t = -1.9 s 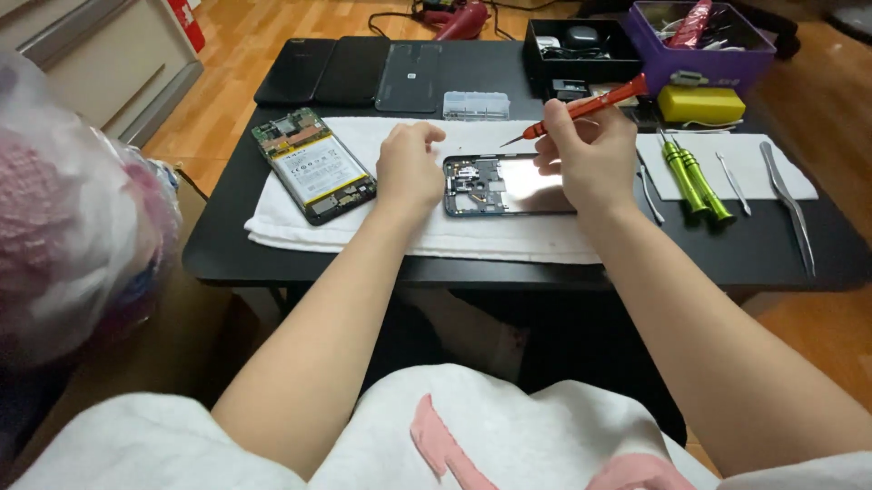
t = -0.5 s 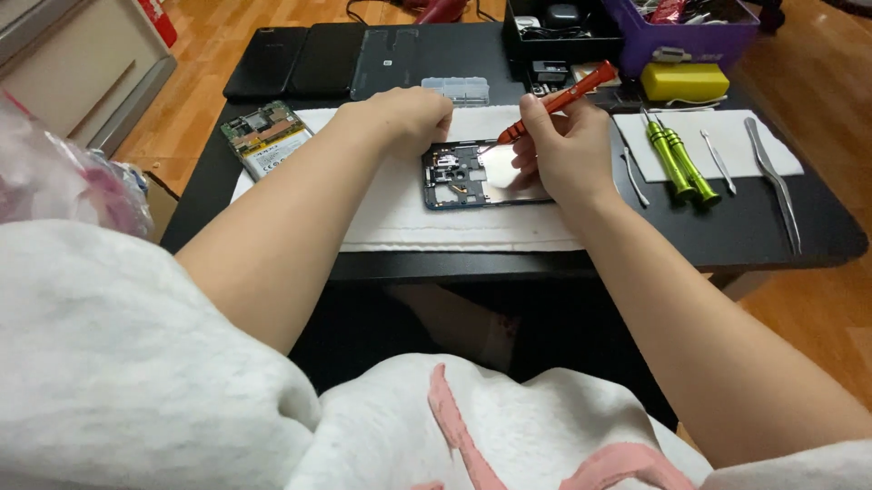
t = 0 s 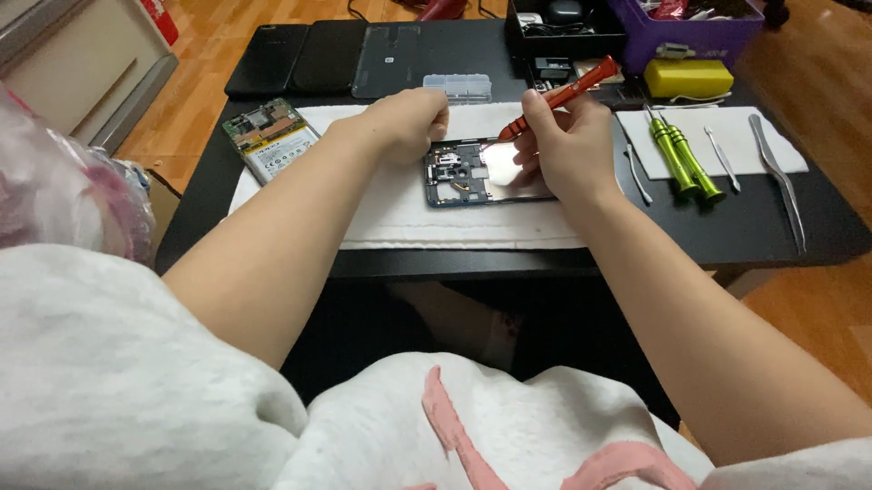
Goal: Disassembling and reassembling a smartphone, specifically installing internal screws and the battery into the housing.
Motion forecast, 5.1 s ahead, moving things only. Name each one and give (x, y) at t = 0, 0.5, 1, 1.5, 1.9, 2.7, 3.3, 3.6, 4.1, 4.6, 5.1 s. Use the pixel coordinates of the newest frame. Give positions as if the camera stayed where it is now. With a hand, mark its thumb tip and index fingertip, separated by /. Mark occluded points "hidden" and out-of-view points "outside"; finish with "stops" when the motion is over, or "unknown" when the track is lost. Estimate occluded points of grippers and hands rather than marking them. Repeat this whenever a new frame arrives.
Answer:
red precision screwdriver: (556, 99) (556, 100) (557, 91) (537, 65) (519, 68) (515, 76) (483, 77) (475, 79) (463, 79) (452, 84) (427, 81)
left hand: (420, 129)/(436, 136) (435, 135)/(434, 140) (445, 122)/(438, 120) (449, 135)/(432, 99) (445, 130)/(439, 95) (448, 139)/(445, 105) (444, 151)/(439, 136) (428, 149)/(441, 140) (405, 154)/(435, 137) (400, 161)/(430, 147) (420, 156)/(429, 125)
right hand: (529, 90)/(528, 116) (528, 94)/(530, 116) (541, 76)/(522, 89) (485, 71)/(491, 95) (472, 82)/(484, 92) (468, 90)/(481, 100) (442, 104)/(458, 110) (439, 104)/(455, 108) (420, 113)/(444, 119) (420, 123)/(440, 130) (422, 124)/outside

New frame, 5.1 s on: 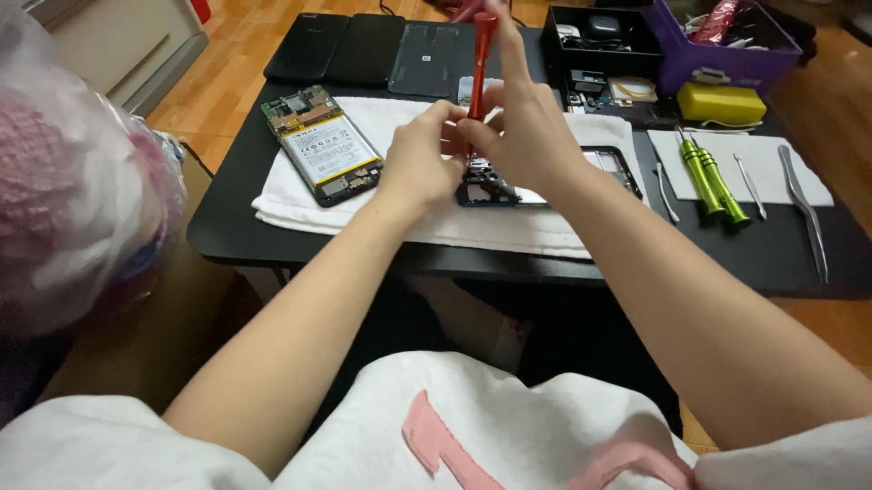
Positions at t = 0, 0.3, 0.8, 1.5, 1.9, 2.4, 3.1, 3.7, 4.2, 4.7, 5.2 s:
left hand: (459, 154)/(471, 125) (442, 162)/(472, 132) (437, 173)/(472, 144) (445, 169)/(468, 129) (444, 170)/(467, 125) (445, 169)/(460, 131) (448, 170)/(467, 128) stops
right hand: (467, 123)/(496, 2) (456, 122)/(485, 10) (476, 87)/(503, 19) (460, 107)/(473, 15) (463, 112)/(487, 17) (454, 120)/(477, 14) (465, 113)/(487, 15) (480, 115)/(483, 23) (457, 116)/(480, 18) (476, 121)/(470, 21) (471, 120)/(473, 15)

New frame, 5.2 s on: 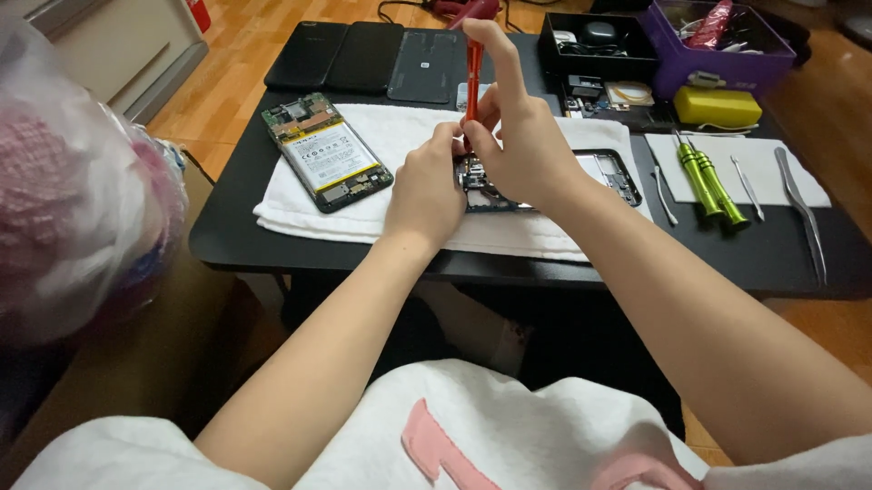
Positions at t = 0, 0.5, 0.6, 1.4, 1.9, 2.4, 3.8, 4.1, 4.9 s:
red precision screwdriver: (473, 88) (473, 94) (473, 91) (473, 92) (483, 88) (496, 91) (494, 103) (492, 86) (514, 98)
left hand: (444, 179)/(466, 135) (443, 182)/(466, 138) (439, 181)/(467, 141) (442, 180)/(465, 137) (435, 184)/(466, 134) (435, 181)/(464, 136) (436, 184)/(464, 136) (436, 181)/(463, 137) (465, 156)/(467, 137)
right hand: (470, 127)/(471, 24) (460, 132)/(470, 33) (460, 133)/(469, 33) (462, 122)/(470, 28) (464, 129)/(470, 125) (465, 124)/(505, 138) (471, 126)/(499, 147) (469, 125)/(484, 139) (464, 111)/(507, 156)

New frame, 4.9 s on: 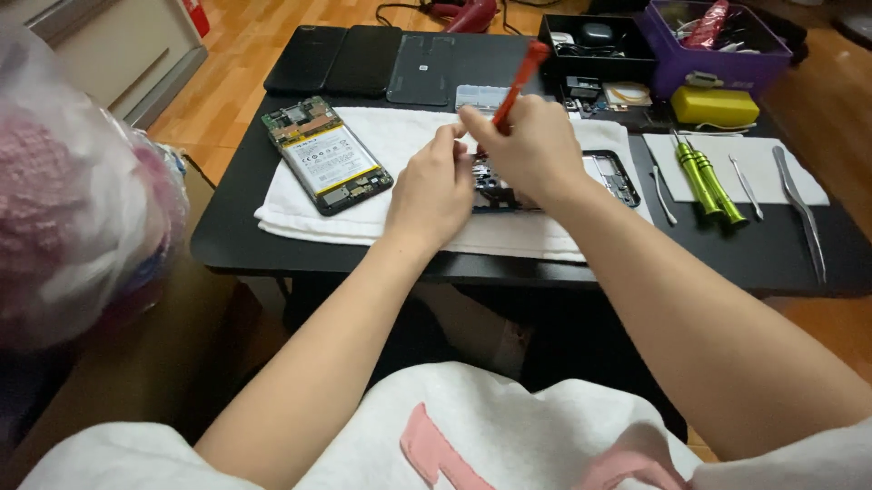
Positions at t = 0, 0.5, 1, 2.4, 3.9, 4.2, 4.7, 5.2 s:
red precision screwdriver: (512, 98) (623, 172) (579, 130) (451, 126) (634, 143) (625, 147) (611, 150) (600, 146)
black phone housing frame with metal plate: (548, 181) (541, 184) (502, 138) (410, 141) (399, 141) (393, 142) (433, 167) (447, 179)
opened phone body with battery and circuit board: (327, 154) (327, 154) (327, 154) (319, 144) (558, 160) (554, 160) (544, 159) (529, 185)
left hand: (464, 156)/(466, 137) (515, 230)/(485, 106) (408, 125)/(384, 59) (280, 85)/(245, 82) (467, 179)/(437, 150) (452, 187)/(443, 186) (434, 223)/(430, 223) (441, 240)/(437, 236)
right hand: (462, 111)/(507, 155) (569, 220)/(590, 173) (512, 185)/(559, 134) (389, 166)/(443, 133) (576, 226)/(604, 154) (574, 224)/(602, 155) (524, 202)/(587, 155) (516, 197)/(573, 163)

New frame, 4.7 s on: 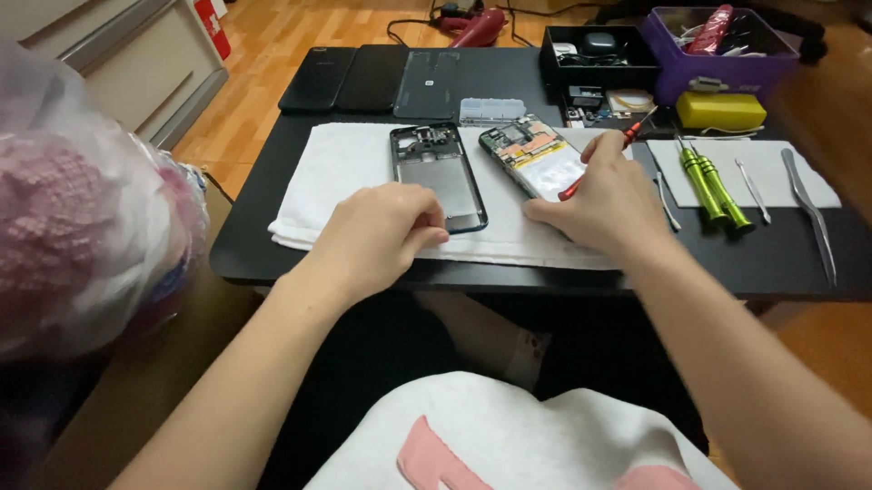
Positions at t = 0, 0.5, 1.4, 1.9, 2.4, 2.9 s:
red precision screwdriver: (606, 157) (593, 153) (596, 179) (593, 192) (585, 183) (585, 183)
black phone housing frame with metal plate: (437, 177) (452, 188) stops
opened phone body with battery and circuit board: (545, 166) (530, 191) (539, 188) (540, 185) (539, 188) (532, 180)
left hand: (438, 230)/(434, 230) (445, 247)/(441, 243) (579, 267)/(556, 185) (561, 255)/(553, 195) (522, 254)/(541, 214) (584, 262)/(591, 211)
right hand: (527, 208)/(587, 162) (516, 203)/(573, 170) (586, 197)/(579, 179) (566, 162)/(574, 151) (587, 121)/(599, 117) (569, 113)/(598, 108)

